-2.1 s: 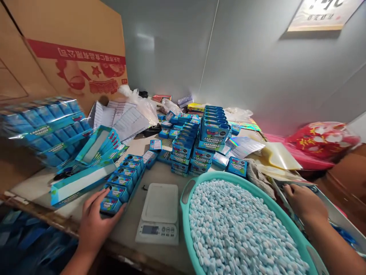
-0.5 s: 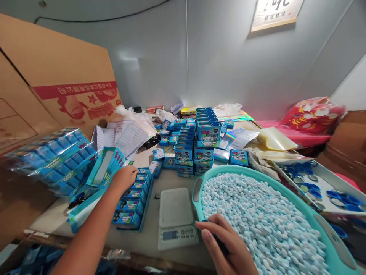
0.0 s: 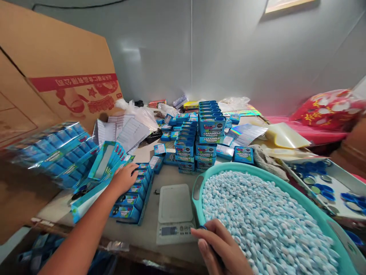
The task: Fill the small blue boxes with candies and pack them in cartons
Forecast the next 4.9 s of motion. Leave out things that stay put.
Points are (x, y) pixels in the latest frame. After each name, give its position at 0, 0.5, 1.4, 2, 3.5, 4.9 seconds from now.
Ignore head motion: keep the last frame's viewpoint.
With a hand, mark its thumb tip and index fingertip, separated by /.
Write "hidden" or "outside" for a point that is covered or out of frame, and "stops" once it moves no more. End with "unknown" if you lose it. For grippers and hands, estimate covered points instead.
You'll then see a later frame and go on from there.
blue round plastic cap: hidden (205, 233) (130, 177) hidden hidden hidden
left hand: (136, 169)/(139, 166) (207, 241)/(210, 230) (144, 177)/(143, 179) (138, 175)/(137, 176) (175, 218)/(180, 204) (208, 220)/(215, 206)
right hand: (201, 238)/(189, 231) (201, 232)/(200, 232) (206, 230)/(195, 229) (201, 234)/(188, 233) (212, 246)/(193, 223) unknown

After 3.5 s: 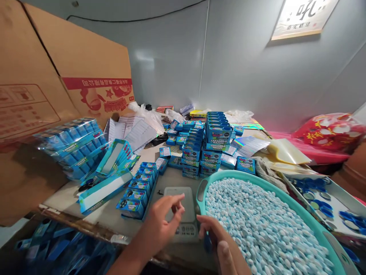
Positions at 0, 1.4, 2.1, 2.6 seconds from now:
left hand: (182, 213)/(187, 201) (211, 222)/(217, 210) unknown

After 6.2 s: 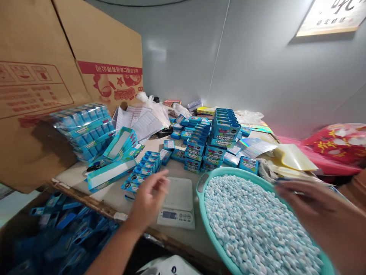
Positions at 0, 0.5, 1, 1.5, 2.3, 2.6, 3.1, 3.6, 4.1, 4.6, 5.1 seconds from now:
blue round plastic cap: hidden (180, 216) (143, 186) (125, 171) hidden hidden hidden hidden hidden hidden hidden
blue round plastic cap: hidden (194, 216) hidden hidden hidden hidden (184, 216) (130, 195) (122, 177) hidden hidden
left hand: (164, 181)/(165, 175) (185, 219)/(192, 212) (178, 206)/(183, 198) (131, 171)/(130, 170) (134, 178)/(133, 168) (141, 172)/(137, 167) (185, 213)/(185, 220) (143, 195)/(142, 194) (132, 184)/(127, 178) (130, 186)/(127, 179) (149, 193)/(123, 178)

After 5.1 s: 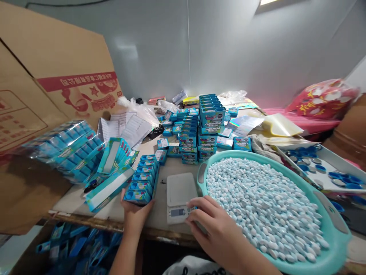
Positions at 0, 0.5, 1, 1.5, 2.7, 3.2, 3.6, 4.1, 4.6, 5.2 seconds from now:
display tray packed with blue candy boxes: (142, 180) (133, 172) (137, 160) stops
empty teal cardboard display tray: (110, 189) (110, 189) (110, 189) (104, 192) (151, 183) stops
teal basket of blue and white candies: (266, 206) (266, 206) (266, 206) (266, 206) (266, 206) (258, 205) (236, 200) (235, 203) stops
small blue candy box: hidden hidden hidden hidden hidden hidden hidden (219, 157) (222, 159) (225, 162)
left hand: (153, 198)/(123, 190) (144, 186)/(118, 184) (143, 174)/(116, 169) (108, 194)/(107, 191) (180, 157)/(178, 150) unknown
right hand: (192, 217)/(188, 223) (197, 214)/(193, 220) (197, 211)/(193, 217) (198, 209)/(197, 216) (311, 155)/(308, 160) (299, 168)/(295, 167) (286, 185)/(282, 181) (218, 206)/(220, 175) (217, 199)/(215, 180) (229, 178)/(230, 176)

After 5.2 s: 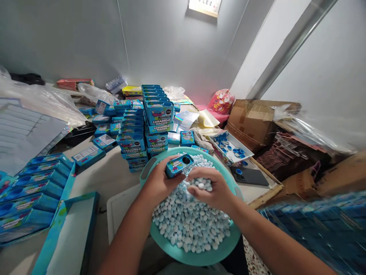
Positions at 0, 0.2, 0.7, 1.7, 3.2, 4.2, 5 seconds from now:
small blue candy box: (180, 166) (180, 167) (184, 172) (187, 170) (182, 172) (184, 169) (183, 174)
handful of blue and white candies: (201, 184) (207, 165) (200, 150) (195, 151) hidden hidden hidden
left hand: (187, 174)/(182, 158) (187, 177)/(183, 158) (188, 182)/(190, 161) (190, 180)/(186, 161) (189, 176)/(189, 161) (187, 174)/(183, 162) (181, 178)/(188, 161)
right hand: (187, 188)/(187, 185) (201, 159)/(200, 158) (204, 138)/(203, 143) (200, 144)/(199, 146) (187, 176)/(178, 159) (190, 193)/(190, 172) (205, 159)/(204, 161)

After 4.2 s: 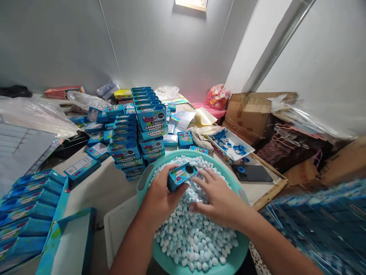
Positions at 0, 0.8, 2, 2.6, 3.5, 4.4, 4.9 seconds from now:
small blue candy box: (182, 176) (182, 183) (180, 181) (177, 180) (174, 180) (117, 214) (119, 215)
small blue candy box: (82, 168) (82, 168) (82, 168) (82, 168) (82, 168) (82, 168) (78, 177)
handful of blue and white candies: hidden (214, 171) (187, 167) hidden hidden hidden hidden
left hand: (186, 182)/(181, 168) (180, 187)/(185, 168) (187, 185)/(180, 171) (185, 182)/(178, 169) (186, 184)/(178, 171) (127, 217)/(115, 192) unknown
right hand: (191, 202)/(190, 177) (204, 164)/(203, 167) (191, 153)/(190, 167) (184, 177)/(177, 173) (189, 182)/(176, 181) (179, 205)/(173, 193) (175, 257)/(159, 207)

